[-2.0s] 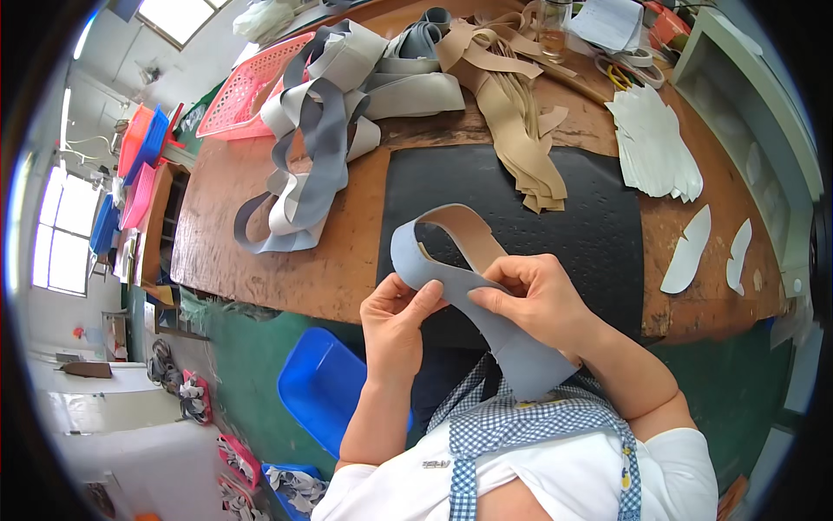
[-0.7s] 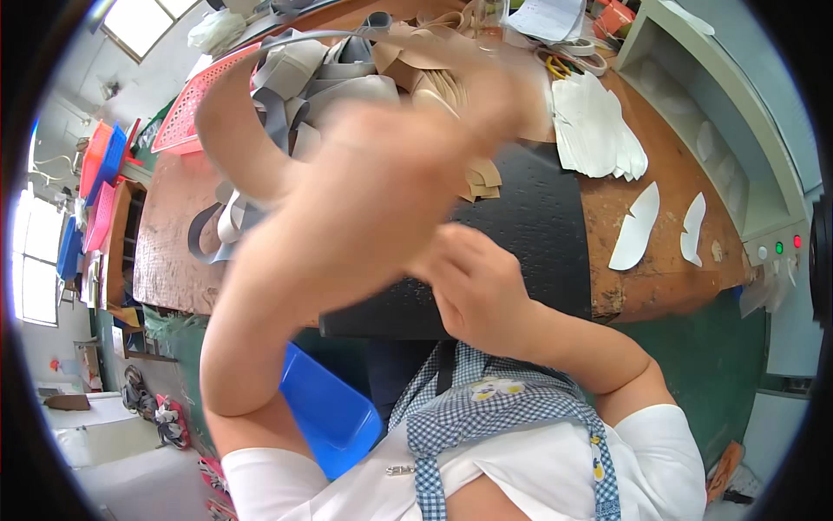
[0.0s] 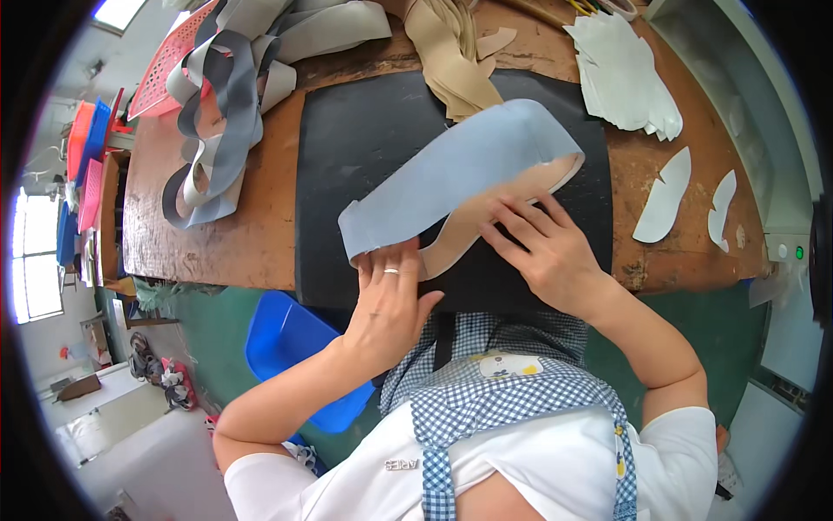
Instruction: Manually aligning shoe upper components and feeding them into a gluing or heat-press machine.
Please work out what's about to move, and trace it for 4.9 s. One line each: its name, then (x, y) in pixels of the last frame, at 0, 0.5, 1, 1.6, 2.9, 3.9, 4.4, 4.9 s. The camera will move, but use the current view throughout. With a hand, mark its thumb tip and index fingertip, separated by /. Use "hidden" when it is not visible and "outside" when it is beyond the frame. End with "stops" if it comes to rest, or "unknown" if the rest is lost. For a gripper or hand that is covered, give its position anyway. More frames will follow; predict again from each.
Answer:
blue-grey shoe upper loop with tan lining: (456, 176) (414, 187) (417, 183) (417, 183) (428, 175) (453, 173) (454, 176) (449, 185)
left hand: (425, 286)/(413, 234) (401, 276)/(403, 264) (414, 304)/(421, 281) (415, 312)/(425, 284) (456, 253)/(455, 240) (431, 220)/(446, 240) (454, 249)/(446, 253) (442, 249)/(439, 256)
right hand: (518, 252)/(492, 225) (448, 285)/(445, 267) (452, 282)/(442, 266) (459, 291)/(448, 276) (480, 252)/(469, 218) (491, 238)/(496, 211) (471, 286)/(474, 209) (467, 297)/(449, 226)

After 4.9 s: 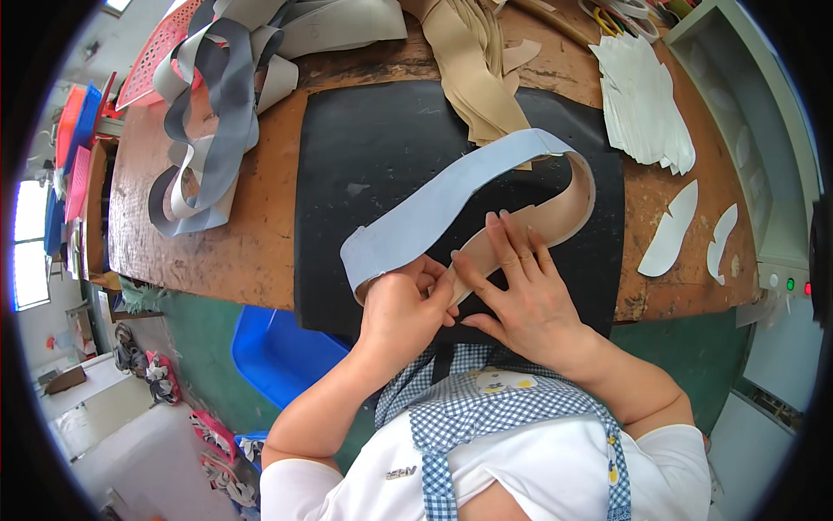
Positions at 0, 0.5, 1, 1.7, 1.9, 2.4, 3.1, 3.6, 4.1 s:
blue-grey shoe upper loop with tan lining: (462, 208) (464, 203) (489, 201) (521, 194) (497, 204) (499, 204) (477, 227) stops
left hand: (451, 276)/(446, 281) (455, 278)/(454, 275) (471, 256)/(477, 237) (476, 286)/(482, 245) (454, 245)/(459, 250) (463, 269)/(453, 269) (435, 298)/(433, 300) (429, 300)/(428, 302) (426, 308)/(425, 313)
right hand: (473, 323)/(461, 255) (482, 283)/(469, 256) (544, 237)/(526, 220) (572, 239)/(557, 227) (507, 292)/(517, 243) (495, 311)/(499, 248) (480, 323)/(481, 261) (477, 332)/(462, 272) (478, 335)/(464, 273)

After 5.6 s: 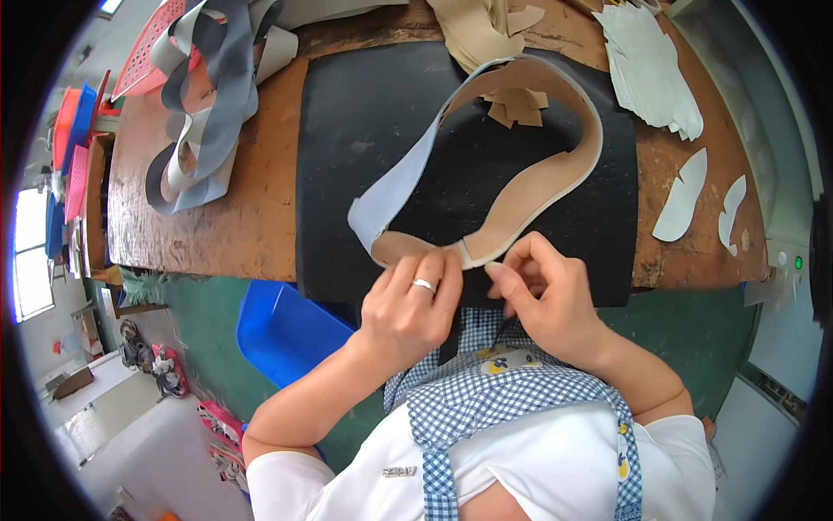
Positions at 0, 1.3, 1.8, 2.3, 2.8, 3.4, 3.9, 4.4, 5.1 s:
blue-grey shoe upper loop with tan lining: (475, 167) (493, 172) (425, 177) (420, 173) (419, 203) (402, 227) (393, 222) (402, 228) (411, 244)
left hand: (439, 278)/(452, 255) (446, 276)/(442, 273) (406, 270)/(408, 269) (210, 250)/(226, 220) (440, 299)/(416, 234) (471, 316)/(424, 239) unknown
right hand: (496, 278)/(510, 279) (512, 265)/(516, 253) (546, 273)/(539, 248) (439, 265)/(456, 225) (450, 271)/(478, 192) (480, 241)/(474, 219) (458, 262)/(455, 248) (456, 236)/(469, 238) (477, 247)/(485, 243)

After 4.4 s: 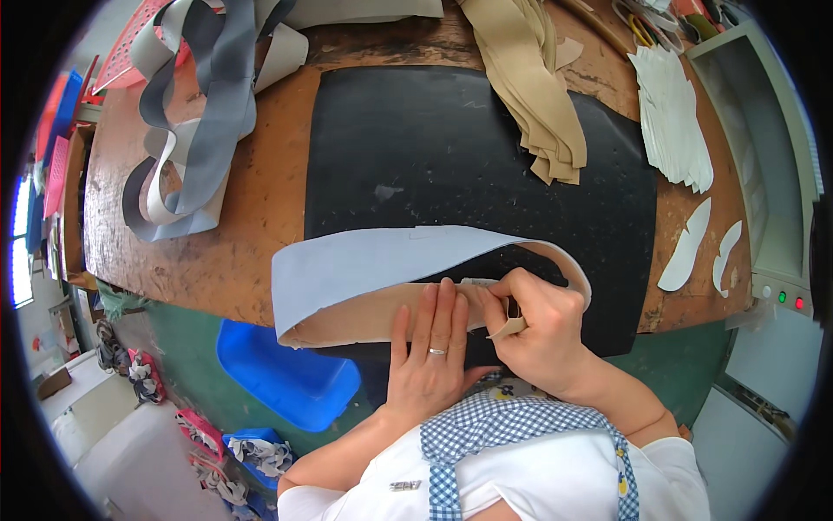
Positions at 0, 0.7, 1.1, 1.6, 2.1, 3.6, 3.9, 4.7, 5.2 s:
blue-grey shoe upper loop with tan lining: (423, 276) (429, 293) (437, 280) (436, 274) (450, 285) (476, 292) (477, 292) (483, 292) (478, 283)
left hand: (494, 362)/(455, 298) (471, 362)/(469, 308) (460, 364)/(469, 299) (482, 360)/(475, 290) (480, 368)/(501, 299) (495, 345)/(528, 302) (517, 358)/(550, 297) (525, 338)/(557, 296) (514, 350)/(577, 288)
right hand: (486, 293)/(498, 297) (505, 306)/(514, 303) (527, 296)/(534, 296) (515, 294)/(528, 293) (557, 303)/(562, 296) (574, 295)/(578, 285) (580, 293)/(587, 293) (584, 293)/(593, 297) (606, 287)/(622, 291)

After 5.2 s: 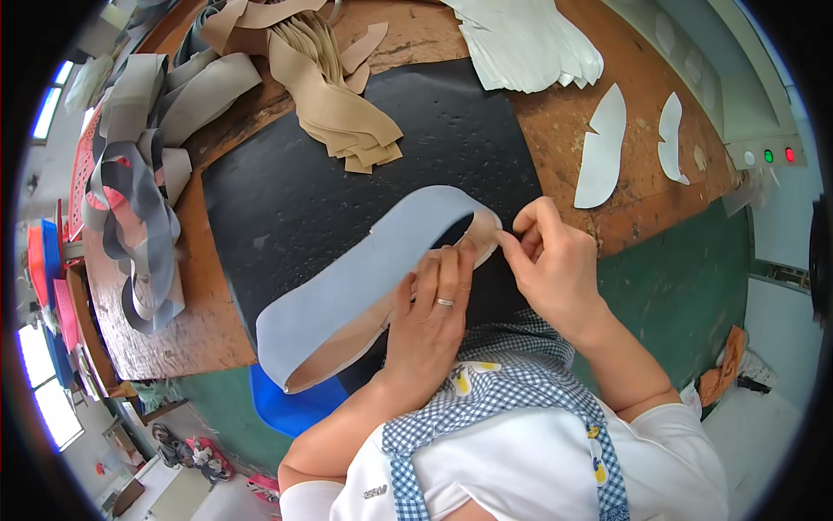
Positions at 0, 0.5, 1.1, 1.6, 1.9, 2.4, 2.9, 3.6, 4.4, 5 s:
blue-grey shoe upper loop with tan lining: (375, 280) (376, 269) (357, 261) (170, 294) (62, 295) (88, 180) stops
grey and white shoe upper loop: hidden hidden hidden hidden hidden hidden hidden (146, 226) (194, 268) (419, 193)
grey and white shoe upper loop: hidden hidden hidden hidden hidden hidden hidden (166, 272) (208, 298) (246, 289)
grey and white shoe upper loop: (151, 302) (151, 302) (151, 302) (151, 302) (151, 302) (151, 302) (151, 302) (151, 302) (136, 297) (116, 284)
left hand: (453, 326)/(466, 249) (440, 320)/(471, 250) (485, 291)/(455, 223) unknown
right hand: (503, 235)/(523, 232) (494, 213)/(501, 187) (471, 219)/(475, 185) (449, 190)/(441, 177) (404, 257)/(406, 258) (400, 268)/(398, 267) (395, 276)/(392, 272) (131, 163)/(132, 152) (225, 205)/(171, 192) (491, 126)/(479, 114)

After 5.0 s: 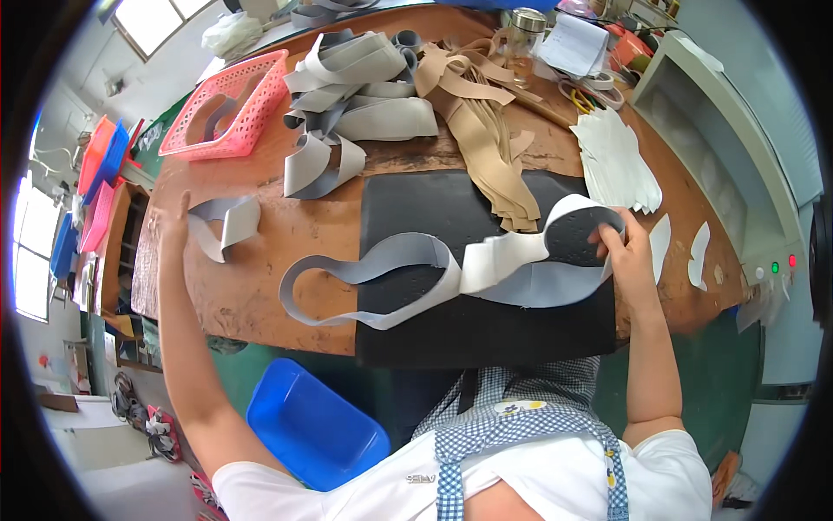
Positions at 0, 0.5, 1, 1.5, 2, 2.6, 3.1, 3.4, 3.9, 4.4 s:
grey and white shoe upper loop: (544, 258) (610, 217) (594, 183) (469, 297) (452, 277) (427, 270) (405, 214) (437, 217) stops
grey and white shoe upper loop: (371, 280) (324, 257) (280, 233) (273, 219) stops
white notched reinforcement piece: (660, 245) (660, 245) (660, 245) (660, 245) (660, 245) (660, 245) (660, 245) (662, 256) (682, 225) (702, 173)
left hand: (185, 195)/(181, 211) (285, 258)/(281, 263) (288, 167)/(272, 157) (421, 252)/(401, 230) (388, 214)/(395, 201) (376, 183)/(377, 171) (372, 153)/(386, 133) (552, 281)/(566, 259) (584, 310)/(599, 297) (575, 302)/(592, 296)
right hand: (601, 227)/(594, 218) (650, 207)/(635, 213) (567, 189)/(574, 160) (564, 262)/(563, 248) (497, 318)/(495, 290) (473, 337)/(484, 280) (492, 279)/(500, 245) (658, 252)/(668, 247) (680, 243)/(684, 244) (706, 173)/(709, 172)

